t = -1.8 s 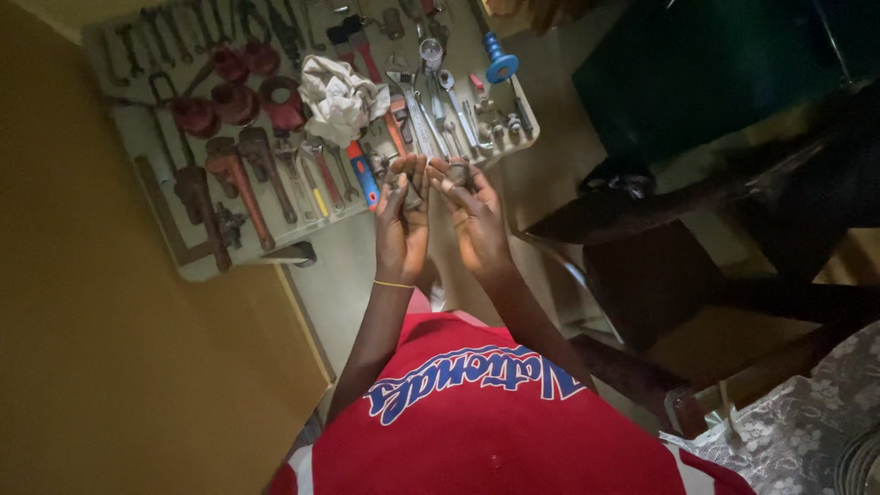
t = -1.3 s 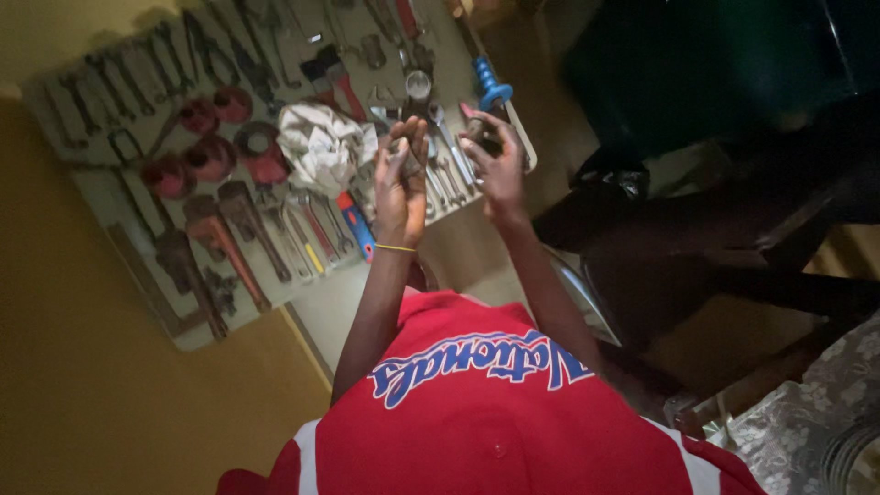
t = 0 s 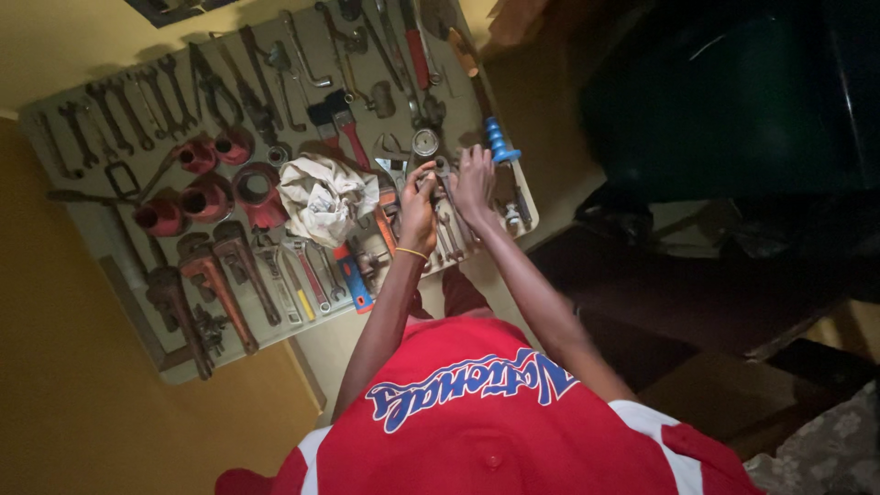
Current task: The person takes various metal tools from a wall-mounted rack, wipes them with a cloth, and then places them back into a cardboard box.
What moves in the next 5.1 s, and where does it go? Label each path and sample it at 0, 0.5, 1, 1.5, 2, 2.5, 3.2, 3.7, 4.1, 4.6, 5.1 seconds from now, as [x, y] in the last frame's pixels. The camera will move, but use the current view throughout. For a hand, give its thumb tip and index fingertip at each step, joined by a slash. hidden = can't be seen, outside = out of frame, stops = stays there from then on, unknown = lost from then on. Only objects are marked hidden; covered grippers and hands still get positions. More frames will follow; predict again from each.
grey metal pipe fitting: [436, 188] [428, 209] [424, 263] [425, 364] [434, 361] [453, 250] [469, 161] [465, 155] [462, 151] stops
left hand: [434, 175]/[434, 162] [419, 191]/[428, 183] [408, 244]/[422, 233] [425, 340]/[416, 319] [422, 334]/[421, 304] [446, 226]/[451, 194] [451, 155]/[458, 136] [444, 153]/[448, 134] [431, 152]/[437, 132] [402, 186]/[415, 167] [368, 211]/[343, 204]
right hand: [452, 172]/[465, 147] [432, 194]/[428, 185] [437, 258]/[434, 252] [438, 367]/[434, 348] [451, 366]/[442, 342] [453, 259]/[455, 236] [457, 171]/[473, 155] [451, 142]/[467, 128] [443, 150]/[448, 137] [423, 196]/[419, 207] [445, 236]/[438, 242]

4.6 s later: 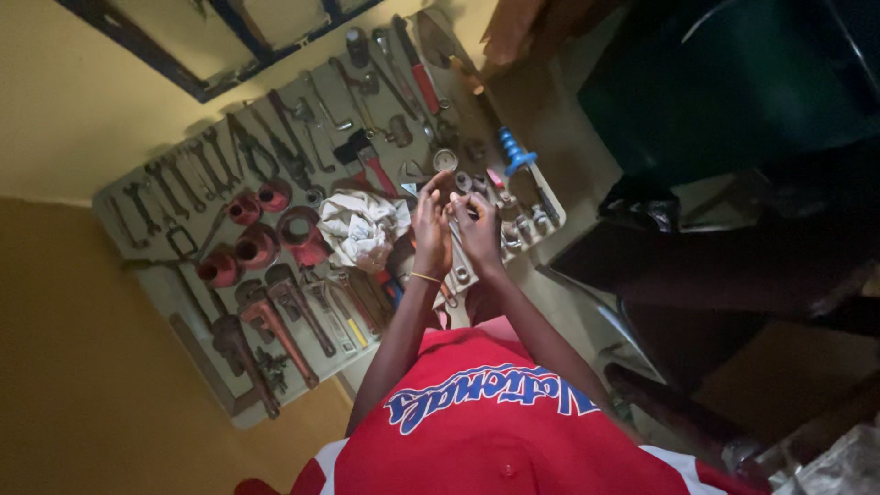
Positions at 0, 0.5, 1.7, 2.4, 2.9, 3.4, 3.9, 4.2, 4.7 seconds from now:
crumpled white cloth: [362, 227] [359, 222] outside outside outside outside outside outside outside
left hand: [433, 193]/[442, 174] [402, 227]/[378, 224] outside outside outside outside outside outside outside
right hand: [454, 198]/[452, 210] [481, 230]/[476, 237] outside outside outside outside outside outside outside

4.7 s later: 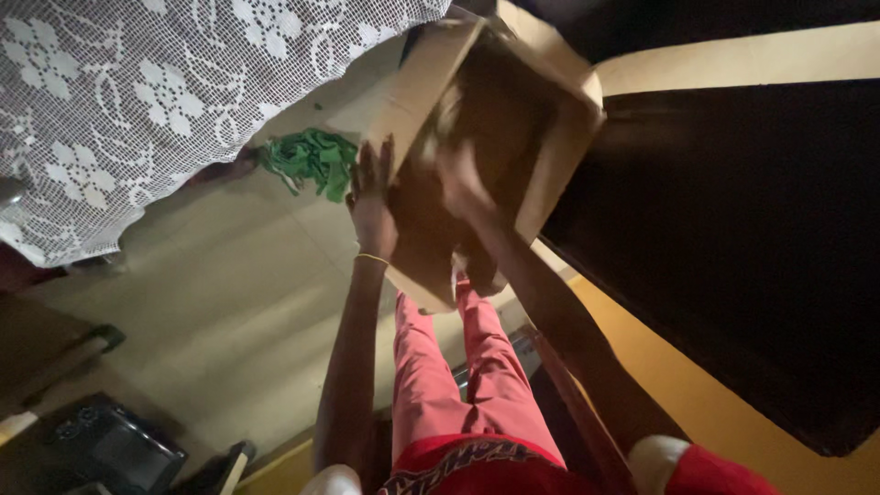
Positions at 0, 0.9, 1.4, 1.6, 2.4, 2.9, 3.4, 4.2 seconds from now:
crumpled white cloth: [443, 135] [480, 77] [494, 83] [453, 155] [464, 184] [471, 202] [499, 189] [482, 260]
left hand: [376, 202]/[385, 145] [394, 191]/[380, 143] [396, 188]/[378, 142] [394, 187]/[376, 141] [397, 186]/[376, 142] [400, 184]/[384, 143] [409, 165]/[376, 146] [410, 131]/[392, 116]
right hand: [433, 145]/[452, 125] [487, 98]/[486, 97] [493, 139]/[500, 129] [435, 185]/[438, 171] [435, 190]/[441, 174] [467, 190]/[474, 174] [489, 164]/[496, 150] [493, 171]/[502, 153]

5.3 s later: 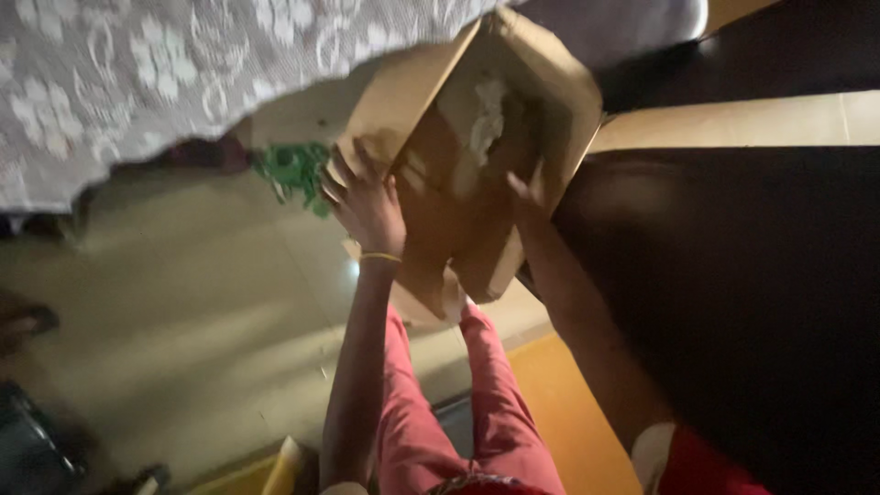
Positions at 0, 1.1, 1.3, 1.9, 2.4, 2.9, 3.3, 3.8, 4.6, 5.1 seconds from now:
crumpled white cloth: [487, 121] [468, 149] [464, 142] [396, 261] [139, 426] outside outside outside outside outside
left hand: [387, 177]/[351, 142] [376, 187]/[358, 155] [372, 195]/[341, 157] [384, 281]/[378, 252] [86, 480]/[102, 413] outside outside outside outside outside
right hand: [495, 130]/[513, 110] [477, 146]/[496, 122] [480, 157]/[502, 135] [400, 272]/[401, 235] [129, 460]/[151, 377] outside outside outside outside outside

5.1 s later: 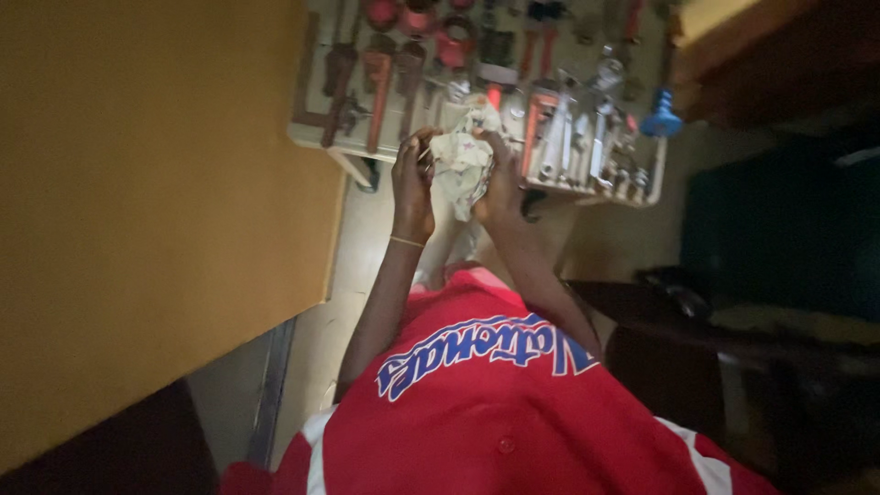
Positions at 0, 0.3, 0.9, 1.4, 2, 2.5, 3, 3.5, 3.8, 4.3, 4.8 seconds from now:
crumpled white cloth: [465, 154] [446, 113] [420, 70] [354, 79] [370, 61] outside outside outside outside outside [453, 0]
large dark rusty pipe wrench: [335, 88] [335, 88] [350, 80] [345, 83] [341, 75] [417, 92] [436, 91] [441, 39] [438, 67] [433, 112] [433, 105]
left hand: [415, 142]/[430, 132] [403, 109]/[418, 93] [358, 88]/[351, 78] [341, 82]/[321, 70] [347, 72]/[325, 58] [428, 69]/[420, 21] [451, 72]/[451, 33] [449, 42]/[446, 50] [428, 7]/[445, 21] [442, 36]/[458, 47] [455, 72]/[454, 48]
right hand: [483, 134]/[469, 123] [458, 88]/[442, 80] [428, 50]/[421, 49] [354, 95]/[371, 61] [374, 86]/[382, 44] [425, 5]/outside outside outside [440, 2]/outside outside [451, 3]/outside

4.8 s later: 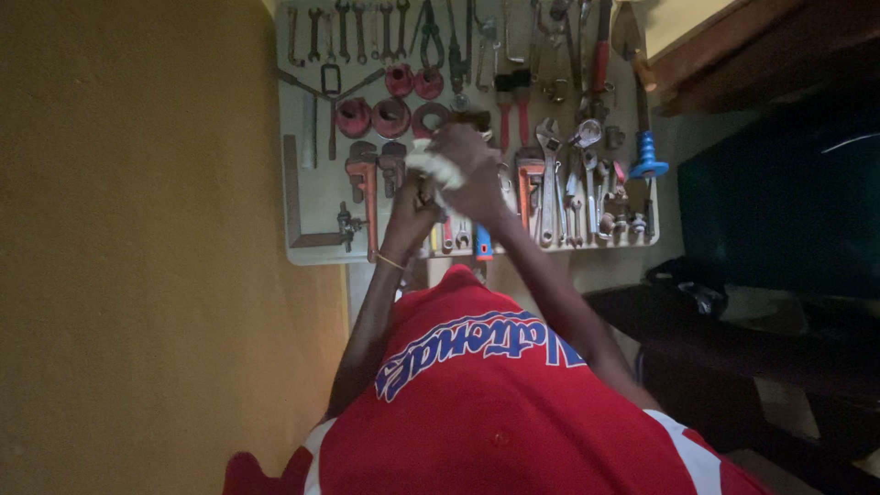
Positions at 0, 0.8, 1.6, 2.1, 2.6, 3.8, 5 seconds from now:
crumpled white cloth: [433, 165] [458, 170] [477, 140] [463, 170] [434, 182] [432, 184] [428, 189]
large dark rusty pipe wrench: [424, 213] [443, 233] [437, 207] [434, 210] [431, 222] stops
left hand: [443, 198]/[436, 173] [442, 214]/[438, 189] [436, 216]/[437, 192] [427, 203]/[440, 191] [434, 193]/[439, 177] [443, 208]/[435, 198] [420, 193]/[434, 183]
right hand: [431, 166]/[434, 147] [449, 187]/[450, 156] [469, 142]/[473, 125] [457, 167]/[460, 152] [437, 181]/[434, 168] [438, 184]/[438, 171] [422, 202]/[424, 183]

